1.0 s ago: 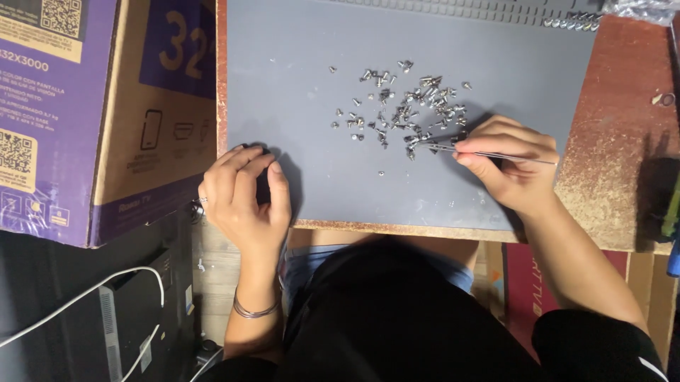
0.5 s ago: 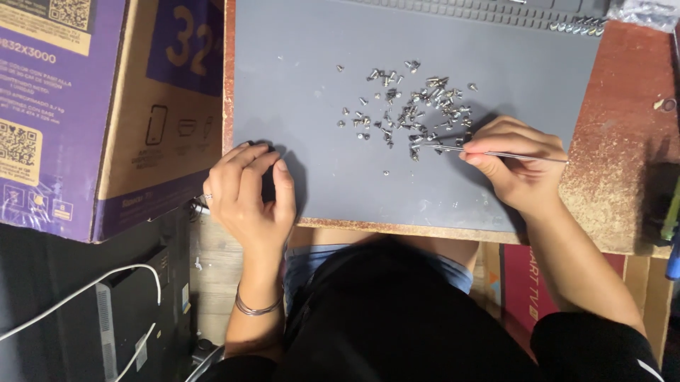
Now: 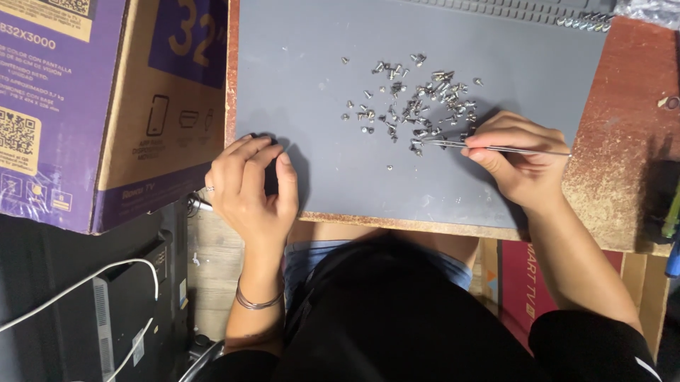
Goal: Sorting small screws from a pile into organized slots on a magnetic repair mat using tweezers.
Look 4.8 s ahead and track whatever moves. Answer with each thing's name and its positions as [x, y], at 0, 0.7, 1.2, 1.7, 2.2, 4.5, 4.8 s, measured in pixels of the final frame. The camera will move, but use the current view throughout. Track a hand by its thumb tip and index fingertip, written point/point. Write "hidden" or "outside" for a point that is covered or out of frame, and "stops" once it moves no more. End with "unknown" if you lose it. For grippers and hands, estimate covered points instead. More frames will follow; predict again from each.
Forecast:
metal tweezers: [496, 149] [494, 149] [499, 113] outside outside [529, 116] [531, 114]
small silver screw: [416, 141] [417, 141] [419, 112] hidden hidden hidden hidden
left hand: [280, 153]/[281, 149] [279, 152]/[280, 148] [276, 154]/[277, 149] [272, 154]/[275, 153] [270, 154]/[274, 154] outside [467, 379]/[477, 378]
right hand: [468, 150]/[470, 143] [465, 149]/[467, 144] [478, 109]/[476, 106] outside outside [493, 105]/[494, 109] [495, 108]/[495, 108]

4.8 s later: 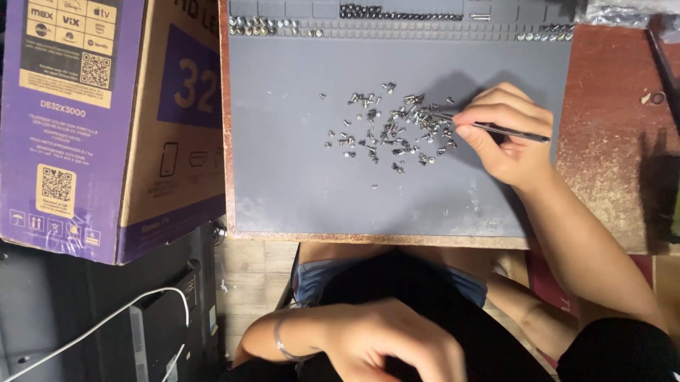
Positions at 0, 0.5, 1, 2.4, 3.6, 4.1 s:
metal tweezers: [489, 126] [491, 125] [484, 127] [428, 10] outside [331, 6]
small silver screw: hidden hidden [424, 113] [350, 36] [296, 24] [296, 20]
left hand: [416, 381]/outside [271, 200]/[270, 203] [273, 188]/[273, 191] [267, 188]/[272, 191] stops
right hand: [455, 124]/[456, 124] [456, 121]/[458, 122] [449, 125]/[452, 123] [405, 10]/[403, 17] [334, 0]/[337, 10] outside/[339, 6]

